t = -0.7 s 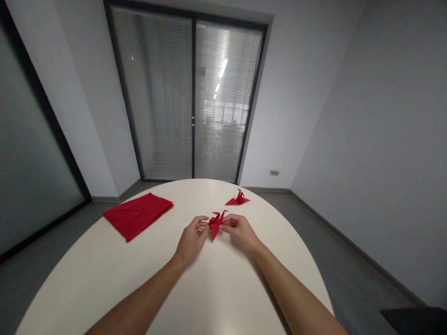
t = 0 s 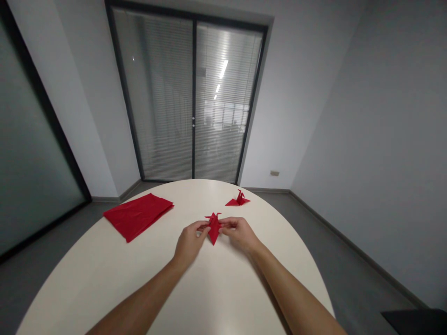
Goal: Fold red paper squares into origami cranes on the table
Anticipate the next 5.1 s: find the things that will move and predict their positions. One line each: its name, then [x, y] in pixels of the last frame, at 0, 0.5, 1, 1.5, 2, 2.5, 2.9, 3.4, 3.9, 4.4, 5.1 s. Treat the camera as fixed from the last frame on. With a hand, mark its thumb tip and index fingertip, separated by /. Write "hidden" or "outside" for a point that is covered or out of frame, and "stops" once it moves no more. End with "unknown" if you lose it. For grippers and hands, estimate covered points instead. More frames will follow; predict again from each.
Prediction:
red origami crane: [214, 227] [213, 228] [214, 229] [216, 232] [216, 230] [216, 228] [216, 227] [216, 227] [214, 226] [214, 224] [248, 209]
left hand: [209, 227]/[211, 224] [208, 226]/[211, 225] [209, 226]/[211, 227] [212, 229]/[213, 230] [210, 226]/[212, 228] [208, 227]/[212, 222] [209, 229]/[211, 219] [210, 227]/[210, 222] [207, 224]/[205, 220] [208, 226]/[206, 222] [206, 238]/[209, 230]
right hand: [218, 230]/[216, 222] [219, 227]/[218, 227] [218, 228]/[218, 226] [217, 228]/[217, 230] [218, 226]/[217, 228] [220, 224]/[219, 226] [220, 224]/[218, 224] [221, 223]/[218, 223] [220, 227]/[216, 220] [220, 225]/[220, 223] [248, 211]/[250, 214]

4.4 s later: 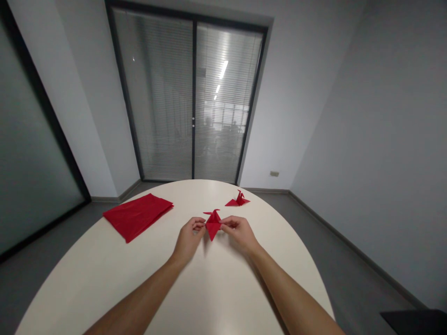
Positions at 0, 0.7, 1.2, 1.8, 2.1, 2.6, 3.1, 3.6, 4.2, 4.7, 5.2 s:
red origami crane: [213, 224] [247, 210] [243, 211] [242, 211] [238, 207] stops
red paper square: [138, 216] [138, 216] [138, 216] [138, 216] [138, 216] [138, 216] [135, 215] [146, 200] [188, 246] [202, 257] [199, 253]
left hand: [207, 226]/[206, 223] [205, 239]/[208, 230] [204, 239]/[207, 231] [204, 239]/[207, 232] [204, 238]/[207, 231] [191, 223]/[192, 217] [170, 219]/[164, 211] [173, 211]/[168, 193] [211, 242]/[215, 243] [212, 252]/[220, 234] [196, 241]/[200, 227]
right hand: [219, 225]/[219, 224] [247, 212]/[249, 215] [245, 215]/[247, 216] [244, 219]/[244, 219] [241, 220]/[238, 216] [235, 224]/[234, 226] [229, 225]/[226, 225] [225, 226]/[222, 224] [221, 224]/[222, 220] [195, 239]/[196, 223] [200, 236]/[205, 223]

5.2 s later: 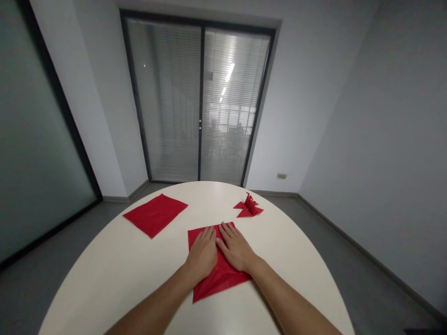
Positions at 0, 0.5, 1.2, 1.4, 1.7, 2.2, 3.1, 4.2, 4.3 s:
red paper square: [218, 256] [215, 250] [218, 251] [221, 242] [223, 241] [221, 241] [220, 236] [213, 231] [213, 232]
left hand: [212, 243]/[215, 229] [210, 241]/[212, 227] [209, 236]/[207, 223] [210, 237]/[213, 224] [214, 240]/[213, 227] [212, 244]/[217, 229] [213, 246]/[218, 231] [207, 261]/[212, 235] [202, 264]/[210, 236]
right hand: [216, 239]/[219, 226] [213, 250]/[218, 228] [213, 256]/[213, 234] [214, 250]/[218, 228] [217, 250]/[221, 228] [219, 256]/[221, 228] [222, 264]/[221, 230] [231, 254]/[220, 237] [231, 253]/[221, 236]

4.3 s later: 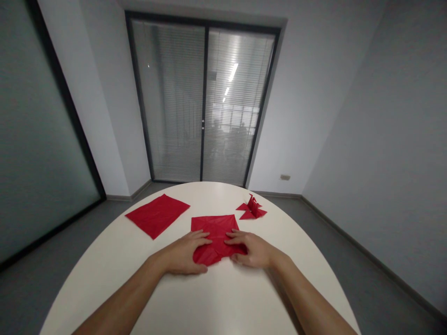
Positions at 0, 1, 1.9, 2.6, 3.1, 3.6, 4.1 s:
left hand: [204, 272]/[212, 241] [200, 234]/[200, 238] [208, 246]/[213, 232] [214, 251]/[219, 235] [213, 250]/[212, 233] [218, 256]/[219, 237] [214, 250]/[218, 244]
right hand: [234, 260]/[224, 242] [237, 235]/[236, 231] [234, 236]/[239, 214] [218, 252]/[219, 232] unknown

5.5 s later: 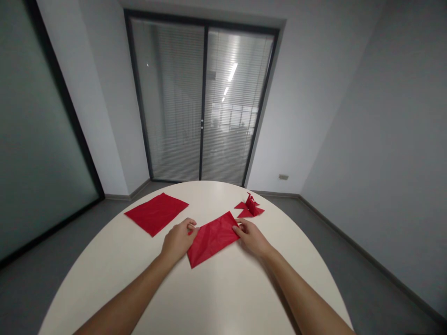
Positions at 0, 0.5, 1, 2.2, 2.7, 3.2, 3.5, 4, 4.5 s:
left hand: [197, 226]/[196, 225] [211, 246]/[215, 236] [207, 246]/[212, 241] [208, 271]/[214, 247] [209, 250]/[211, 243] [207, 235]/[206, 234] [204, 233]/[204, 219] [203, 239]/[211, 227] [207, 241]/[213, 232]
right hand: [232, 225]/[230, 226] [229, 230]/[224, 221] [223, 240]/[217, 231] [221, 265]/[216, 239] [227, 254]/[215, 243] [224, 236]/[224, 238] [224, 232]/[222, 228] [222, 234]/[223, 218] [218, 243]/[210, 235]

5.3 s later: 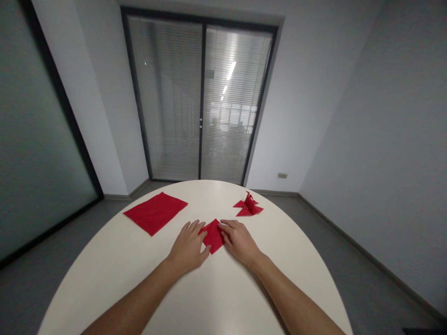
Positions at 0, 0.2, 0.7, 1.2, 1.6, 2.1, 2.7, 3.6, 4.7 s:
left hand: [208, 245]/[209, 234] [208, 244]/[208, 237] [209, 250]/[216, 246] [212, 252]/[216, 239] [212, 252]/[214, 238] [210, 243]/[209, 242] [208, 247]/[209, 241] [202, 234]/[206, 224] [208, 244]/[216, 240]
right hand: [224, 233]/[216, 225] [211, 246]/[209, 230] [222, 243]/[216, 228] [221, 251]/[215, 231] [222, 247]/[217, 240] [223, 244]/[218, 241] [225, 241]/[222, 242] [226, 235]/[220, 222] [216, 245]/[210, 229]

